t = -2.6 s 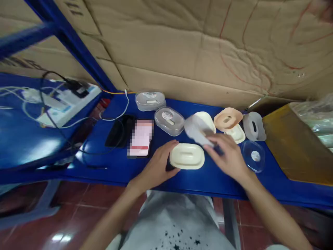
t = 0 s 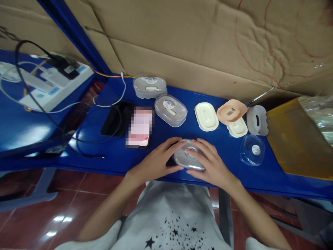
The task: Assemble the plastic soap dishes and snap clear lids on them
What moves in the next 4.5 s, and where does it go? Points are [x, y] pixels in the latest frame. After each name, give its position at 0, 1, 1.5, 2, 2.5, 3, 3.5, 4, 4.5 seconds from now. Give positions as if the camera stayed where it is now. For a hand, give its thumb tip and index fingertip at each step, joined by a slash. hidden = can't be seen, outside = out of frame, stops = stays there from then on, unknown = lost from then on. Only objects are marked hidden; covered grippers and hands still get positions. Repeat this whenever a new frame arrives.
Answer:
gray slotted soap dish body: [189, 156] [196, 133] [202, 111] stops
peach slotted soap dish body: [232, 111] [232, 111] [233, 111] [218, 127] [203, 142] [201, 143] [202, 152] stops
clear lid with sticker: [190, 153] [195, 130] [202, 108] stops
clear lid with sticker: [253, 150] [253, 150] [253, 150] [253, 150] [253, 150] [253, 150] [225, 162] [204, 155] [204, 153]
cream soap dish base: [207, 117] [225, 152] [205, 149] [200, 144] [203, 147] [201, 142] [203, 151] hidden hidden
left hand: [183, 167]/[189, 142] [191, 145]/[193, 129] [202, 149]/[205, 135] [193, 157]/[202, 132] [194, 158]/[204, 130] [192, 154]/[200, 137] [190, 161]/[204, 136] [190, 162]/[207, 137] [189, 162]/[209, 138]
right hand: [188, 169]/[185, 151] [226, 169]/[221, 159] [228, 134]/[226, 123] unknown

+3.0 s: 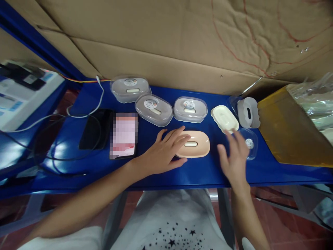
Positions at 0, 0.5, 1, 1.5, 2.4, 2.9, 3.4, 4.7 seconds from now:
peach slotted soap dish body: [193, 144] [194, 155] [192, 157] [192, 156] [190, 156] [191, 156] [192, 155] [195, 151]
clear lid with sticker: [248, 144] [219, 161] [196, 156] [196, 156] [193, 156] [194, 156] [194, 155] [197, 150]
cream soap dish base: [191, 144] [193, 155] hidden hidden hidden hidden hidden hidden
left hand: [184, 158]/[190, 139] [181, 166]/[193, 139] [181, 167]/[196, 139] [181, 167]/[198, 140] [180, 165]/[196, 142] [181, 165]/[197, 143] [183, 165]/[198, 141] [182, 159]/[192, 141]
right hand: [215, 147]/[223, 132] [219, 176]/[226, 155] [199, 172]/[190, 158] [198, 172]/[188, 159] [196, 171]/[184, 160] [193, 171]/[182, 162] [194, 172]/[185, 162] [223, 134]/[224, 121]

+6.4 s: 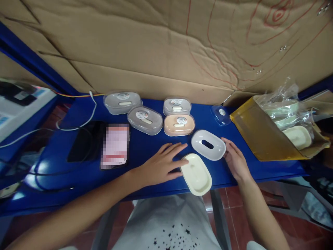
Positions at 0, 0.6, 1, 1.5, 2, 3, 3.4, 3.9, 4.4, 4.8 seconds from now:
gray slotted soap dish body: [145, 121] [145, 121] [145, 121] [145, 121] [145, 121] [145, 121] [145, 121] [157, 138] [158, 144] [158, 144]
peach slotted soap dish body: [179, 126] [179, 126] [179, 126] [179, 126] [179, 126] [179, 126] [179, 126] [186, 131] [190, 142] [189, 138]
gray slotted soap dish body: [208, 144] [199, 148] [186, 154] [187, 155] [188, 157] [186, 159] [215, 137] [222, 125] stops
clear lid with sticker: [145, 118] [145, 118] [145, 118] [145, 118] [145, 118] [145, 118] [145, 118] [156, 135] [160, 132] [158, 121]
clear lid with sticker: [180, 122] [180, 122] [180, 122] [180, 122] [180, 122] [180, 122] [180, 122] [187, 128] [194, 124] [194, 139]
clear lid with sticker: [221, 115] [221, 115] [221, 115] [220, 113] [192, 153] [183, 157] [213, 135] [223, 124] stops
cream soap dish base: [196, 174] [187, 159] [187, 155] [187, 155] hidden hidden hidden hidden hidden hidden
left hand: [181, 172]/[186, 162] [178, 167]/[178, 157] [178, 166]/[185, 149] [175, 166]/[183, 149] [178, 167]/[181, 139] [178, 169]/[187, 146] [168, 147]/[175, 135] [159, 148]/[165, 135] [164, 144]/[162, 129] [164, 132]/[164, 120]
right hand: [227, 144]/[220, 139] [204, 161]/[201, 150] [193, 170]/[185, 157] [214, 125]/[220, 117] [200, 168]/[198, 150] [192, 174]/[187, 163] [218, 147]/[217, 135] [187, 139]/[183, 126] [195, 131]/[193, 125] [184, 150]/[181, 141]

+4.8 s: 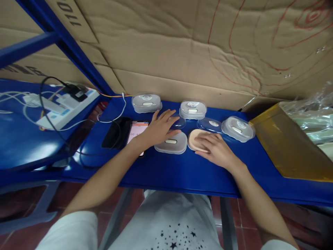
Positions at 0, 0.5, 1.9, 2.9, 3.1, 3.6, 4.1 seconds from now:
gray slotted soap dish body: [171, 142] [173, 143] [170, 115] stops
peach slotted soap dish body: [201, 141] [205, 137] [208, 131] stops
gray slotted soap dish body: [238, 129] [238, 129] [232, 134] [246, 124] [250, 130] stops
left hand: [179, 132]/[179, 121] [177, 152]/[180, 146] [169, 118]/[173, 117] [193, 116]/[197, 104] [196, 107]/[196, 102] [192, 108]/[194, 111] [191, 119]/[193, 115]
right hand: [196, 152]/[194, 142] [206, 145]/[201, 138] [226, 134]/[227, 129] [234, 126]/[231, 118] [226, 128]/[221, 123] [220, 131]/[214, 127] [218, 132]/[214, 128]

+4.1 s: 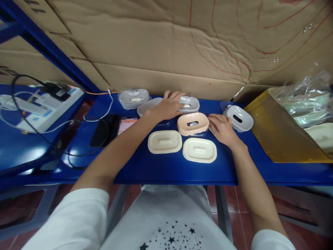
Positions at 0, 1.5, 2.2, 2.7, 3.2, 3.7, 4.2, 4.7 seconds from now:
gray slotted soap dish body: [134, 99] hidden [181, 122] [182, 137] [182, 134] [188, 125] [189, 124] [214, 107]
gray slotted soap dish body: [187, 106] [209, 109] stops
clear lid with sticker: [134, 96] hidden [180, 116] [177, 102] [175, 103] [169, 102] stops
cream soap dish base: [214, 128] [221, 129] stops
cream soap dish base: hidden hidden [178, 123] [180, 126] [182, 130] [184, 134] [178, 133] [170, 112]
right hand: [209, 123]/[205, 119] [170, 170]/[164, 156] [190, 136]/[187, 121] [182, 150]/[179, 139] [183, 146]/[179, 139] [193, 137]/[192, 131] [198, 136]/[198, 132] [220, 111]/[219, 109]

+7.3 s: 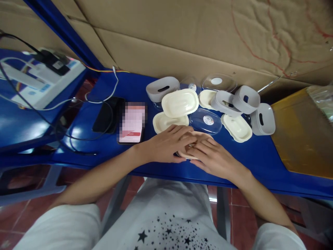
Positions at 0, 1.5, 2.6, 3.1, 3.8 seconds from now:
peach slotted soap dish body: [195, 144] [194, 138] [193, 141] [211, 131] [219, 129]
clear lid with sticker: [206, 122] [199, 129] [194, 139] [212, 130] [220, 127]
cream soap dish base: [194, 152] [194, 145] hidden hidden hidden
cream soap dish base: [170, 122] [170, 122] [170, 122] [170, 119] [186, 124]
cream soap dish base: [180, 103] [180, 103] [180, 103] [180, 103] [164, 118]
left hand: [185, 156]/[198, 141] [186, 148]/[193, 116] [190, 155]/[198, 127] [184, 127]/[184, 111] [186, 139]/[184, 136]
right hand: [192, 159]/[188, 153] [206, 141]/[200, 129] [192, 154]/[189, 136] [212, 141]/[210, 126] [194, 144]/[190, 135]

